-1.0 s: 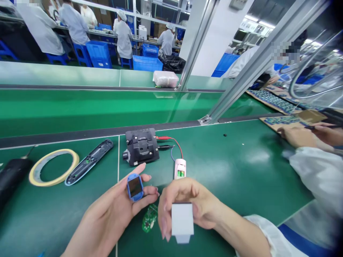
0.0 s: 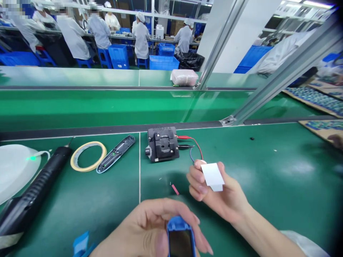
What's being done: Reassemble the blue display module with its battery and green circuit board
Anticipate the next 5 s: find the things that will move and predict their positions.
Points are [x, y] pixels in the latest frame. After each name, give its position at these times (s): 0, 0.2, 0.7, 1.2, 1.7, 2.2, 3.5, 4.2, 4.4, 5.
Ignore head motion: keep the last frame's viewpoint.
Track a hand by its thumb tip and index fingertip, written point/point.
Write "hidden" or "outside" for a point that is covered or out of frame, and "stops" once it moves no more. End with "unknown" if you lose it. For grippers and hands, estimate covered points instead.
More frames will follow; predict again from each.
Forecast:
blue display housing: [181, 241] [172, 216] [167, 191] [172, 188] [170, 188] [159, 175] [167, 190] [168, 189] [168, 190] [171, 188]
white square battery: [213, 176] [211, 173] [201, 174] [179, 185] [174, 186] [160, 175] [169, 192] stops
left hand: [179, 238]/[196, 226] [163, 205]/[180, 189] [161, 184]/[170, 171] [178, 194]/[174, 176] [173, 186]/[172, 172] [156, 171]/[162, 162] [175, 193]/[174, 179] [176, 193]/[177, 179] [176, 193]/[177, 179] [175, 187]/[181, 177]
right hand: [218, 161]/[198, 168] [218, 160]/[198, 166] [206, 164]/[188, 164] [179, 187]/[177, 178] [176, 189]/[171, 174] [178, 181]/[174, 177] [179, 183]/[179, 192] [178, 181]/[175, 184] [178, 181]/[174, 184] [180, 182]/[169, 178]

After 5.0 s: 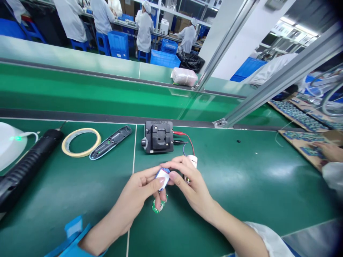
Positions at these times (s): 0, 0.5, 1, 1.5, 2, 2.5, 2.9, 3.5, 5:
blue display housing: [164, 176] [154, 166] [148, 161] [158, 170] [164, 177] [160, 176] [162, 178] [162, 179] [167, 183]
white square battery: [162, 178] [153, 168] [148, 160] [157, 168] [159, 169] [156, 168] [157, 169] hidden hidden
green circuit board: [159, 204] [159, 204] [161, 197] [182, 158] [167, 174] [162, 171] [163, 174] [162, 177] [163, 179]
left hand: [169, 175]/[174, 168] [159, 167]/[153, 162] [156, 166]/[152, 153] [163, 172]/[162, 159] [166, 176]/[164, 165] [162, 174]/[164, 160] [163, 175]/[165, 162] [169, 182]/[165, 173] [170, 184]/[167, 168]
right hand: [173, 171]/[163, 167] [171, 171]/[168, 168] [157, 212]/[159, 194] [184, 159]/[183, 145] [180, 182]/[174, 182] [175, 181]/[165, 183] [176, 181]/[166, 184] [172, 186]/[164, 189] [169, 188]/[165, 178]

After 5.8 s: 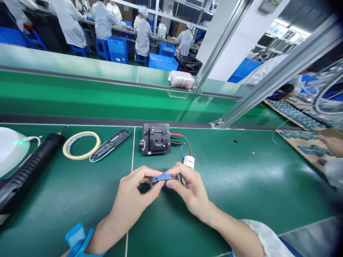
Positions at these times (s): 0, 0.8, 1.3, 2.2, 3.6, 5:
green circuit board: [163, 181] [154, 190] [147, 197] stops
black electric screwdriver: [31, 173] [21, 173] outside [222, 154] [213, 165] [247, 192]
left hand: [159, 180]/[161, 176] [13, 188]/[4, 176] outside/[152, 193] [148, 165]/[151, 170] [153, 174]/[158, 169] [159, 181]/[156, 181]

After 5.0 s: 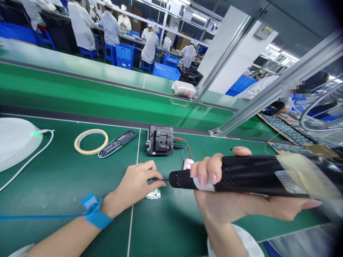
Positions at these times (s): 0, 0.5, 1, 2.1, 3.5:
green circuit board: [153, 193] [153, 193] [153, 193] [161, 192] [158, 194]
black electric screwdriver: [252, 176] [254, 176] [250, 174] [218, 164] [234, 162]
left hand: [163, 182]/[161, 181] [166, 181]/[161, 182] [161, 210]/[160, 178] [160, 197]/[159, 191] [159, 180]/[161, 176]
right hand: outside/[239, 150] [339, 201]/[235, 150] [332, 193]/[232, 147] [255, 178]/[180, 168] [292, 171]/[220, 144]

